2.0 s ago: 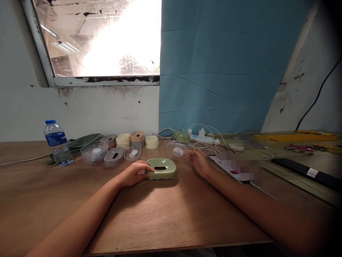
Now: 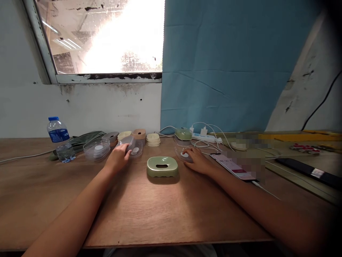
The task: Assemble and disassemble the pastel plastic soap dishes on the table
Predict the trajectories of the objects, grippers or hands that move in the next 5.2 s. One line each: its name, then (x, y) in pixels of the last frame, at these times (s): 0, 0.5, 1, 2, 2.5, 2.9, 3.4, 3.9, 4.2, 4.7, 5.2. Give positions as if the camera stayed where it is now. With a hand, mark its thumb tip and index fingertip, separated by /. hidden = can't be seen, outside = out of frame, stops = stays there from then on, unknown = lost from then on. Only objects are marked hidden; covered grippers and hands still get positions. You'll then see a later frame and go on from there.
green slotted soap dish insert: (162, 167) (162, 167) (162, 167) (162, 167) (162, 167) (157, 166) (146, 147) (151, 144) (160, 153) (166, 163) (167, 163)
gray slotted soap dish insert: (126, 144) (162, 158) (162, 157) (117, 151) (118, 149) (116, 151) stops
cream soap dish base tray: (153, 136) (153, 136) (153, 136) (153, 136) (153, 136) (157, 136) (163, 136) (160, 166) (167, 173) stops
left hand: (131, 150)/(132, 145) (152, 167)/(159, 162) (149, 163)/(155, 160) (121, 154)/(121, 153) (119, 155)/(120, 152) (151, 162)/(151, 155) (146, 155)/(147, 152) (146, 157)/(149, 150) (151, 164)/(155, 157) (156, 171)/(160, 165) (157, 169)/(162, 164)
right hand: (186, 161)/(183, 155) (182, 171)/(171, 159) (183, 167)/(173, 155) (181, 162)/(175, 157) (152, 141)/(152, 138) unknown

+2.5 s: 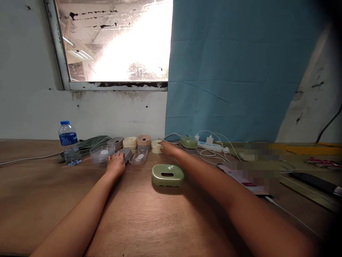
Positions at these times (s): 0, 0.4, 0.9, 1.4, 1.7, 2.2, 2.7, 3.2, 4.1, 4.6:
green slotted soap dish insert: (168, 175) (165, 175) (155, 155) (158, 152) (168, 161) (173, 172) (173, 172) (173, 173) stops
clear soap dish lid with sticker: (190, 156) (190, 156) (190, 156) (190, 156) (190, 156) (193, 160) (193, 159) (188, 153) (174, 165) (172, 168)
cream soap dish base tray: (157, 143) (161, 143) (169, 143) (166, 175) (174, 182) stops
left hand: (124, 161)/(124, 158) (156, 170)/(156, 162) (152, 163)/(153, 159) (152, 164)/(155, 157) (157, 171)/(161, 164) (162, 180)/(166, 174) (163, 177)/(167, 172) (164, 179)/(168, 174) (160, 183)/(164, 167) (158, 179)/(160, 167)

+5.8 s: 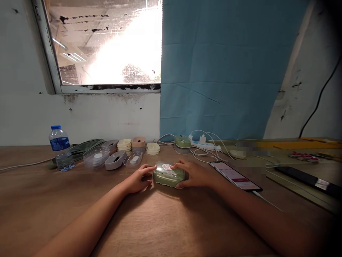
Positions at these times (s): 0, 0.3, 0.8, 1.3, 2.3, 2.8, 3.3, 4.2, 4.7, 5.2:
green slotted soap dish insert: (169, 176) (171, 169) (170, 152) (165, 147) (168, 149) stops
clear soap dish lid with sticker: (169, 171) (171, 163) (171, 148) (170, 147) (168, 144) stops
gray slotted soap dish insert: (115, 160) (115, 160) (115, 160) (115, 160) (118, 158) (134, 146) (161, 180) (159, 182) stops
cream soap dish base tray: (153, 147) (153, 147) (153, 147) (153, 147) (156, 172) (159, 194) stops
clear soap dish lid with sticker: (134, 158) (134, 158) (134, 158) (134, 158) (134, 158) (134, 158) (134, 158) (134, 156) (161, 161) (159, 173)
left hand: (152, 183)/(158, 167) (150, 181)/(157, 168) (149, 178)/(152, 179) (148, 179)/(152, 181) (119, 165)/(120, 160) (132, 159)/(135, 152) (147, 190)/(156, 184) (133, 162)/(134, 160) (142, 160)/(145, 156) (145, 166)/(148, 168)
right hand: (179, 188)/(172, 169) (176, 178)/(174, 163) (167, 159)/(168, 153) (160, 150)/(161, 146) unknown

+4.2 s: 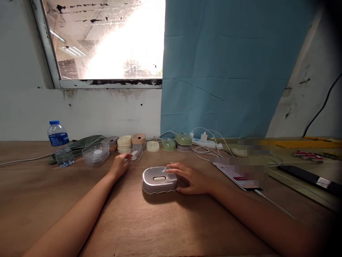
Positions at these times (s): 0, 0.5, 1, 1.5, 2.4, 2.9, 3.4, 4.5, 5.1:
gray slotted soap dish insert: (159, 179) (159, 180) (158, 180) (159, 181) (166, 139) (165, 140) (169, 140) stops
clear soap dish lid with sticker: (134, 153) (161, 158) (159, 170) (159, 173) (166, 134) (168, 135) stops
cream soap dish base tray: (153, 146) (153, 146) (153, 146) (153, 146) (153, 146) (153, 146) (152, 151) (157, 176) (159, 175)
pink slotted soap dish insert: (138, 138) (138, 138) (138, 138) (138, 138) (138, 138) (138, 138) (138, 138) (141, 138) (150, 141)
left hand: (132, 159)/(134, 157) (142, 157)/(145, 153) (145, 163)/(148, 165) (145, 173)/(149, 167) (134, 161)/(135, 158) (130, 159)/(131, 158) (130, 166)/(132, 166) (140, 145)/(140, 136) (146, 149)/(145, 142)
right hand: (179, 190)/(166, 173) (178, 172)/(174, 157) (171, 184)/(165, 165) (173, 194)/(163, 170) (167, 147)/(168, 135) (160, 142)/(161, 137) (150, 161)/(150, 157) (175, 184)/(173, 183) (175, 180)/(169, 164)

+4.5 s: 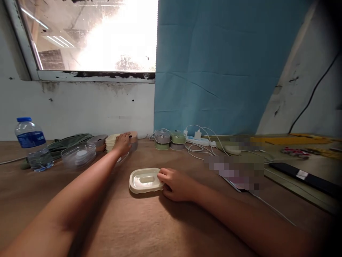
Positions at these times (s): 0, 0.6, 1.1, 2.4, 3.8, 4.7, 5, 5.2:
cream soap dish base tray: (146, 181) (148, 180) (147, 190) (144, 192) (145, 193) (152, 208) stops
pink slotted soap dish insert: (131, 136) (140, 141) (146, 175) (144, 180) (145, 182) (152, 194) stops
clear soap dish lid with sticker: (122, 158) (122, 158) (122, 158) (115, 160) (145, 174) (150, 184) stops
left hand: (131, 144)/(130, 135) (135, 150)/(134, 141) (131, 186)/(137, 180) (109, 172)/(113, 168) (131, 196)/(135, 161) (134, 211)/(143, 178) (134, 211)/(138, 181) (134, 210)/(138, 181)
right hand: (167, 188)/(164, 187) (167, 185)/(160, 166) (163, 193)/(154, 170) (164, 190)/(152, 184) (159, 182)/(152, 168) (169, 209)/(148, 185) (168, 207)/(146, 184) (166, 207)/(145, 184)

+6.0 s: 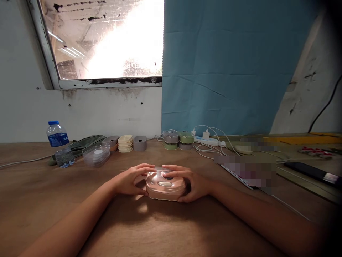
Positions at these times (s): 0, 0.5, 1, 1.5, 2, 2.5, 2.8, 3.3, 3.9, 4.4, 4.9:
pink slotted soap dish insert: (165, 187) (166, 187) (164, 166) (153, 146) (157, 145) stops
clear soap dish lid with sticker: (164, 176) (165, 176) (164, 159) (155, 141) stops
gray slotted soap dish insert: (140, 141) (140, 141) (140, 141) (140, 141) (140, 141) (139, 142) (138, 146) (167, 170) (181, 168) (183, 151) (170, 170)
cream soap dish base tray: (126, 138) (126, 138) (126, 138) (126, 138) (126, 138) (126, 138) (126, 138) (129, 138) (130, 134) (165, 172) (161, 182)
left hand: (148, 197)/(157, 173) (148, 194)/(156, 173) (136, 167)/(140, 165) (135, 167)/(138, 166) (136, 167)/(139, 166) (139, 169)/(142, 170) (134, 165)/(136, 165) (126, 144)/(129, 139) (132, 144)/(134, 142) (150, 182)/(153, 179) (150, 180)/(150, 162)
right hand: (182, 203)/(164, 177) (184, 203)/(165, 176) (166, 176)/(165, 161) (153, 149)/(154, 145) (140, 149)/(140, 144) (139, 149)/(140, 146) (141, 156)/(142, 154) (182, 182)/(179, 187) (181, 181)/(185, 171) (184, 159)/(187, 148) (181, 189)/(170, 167)

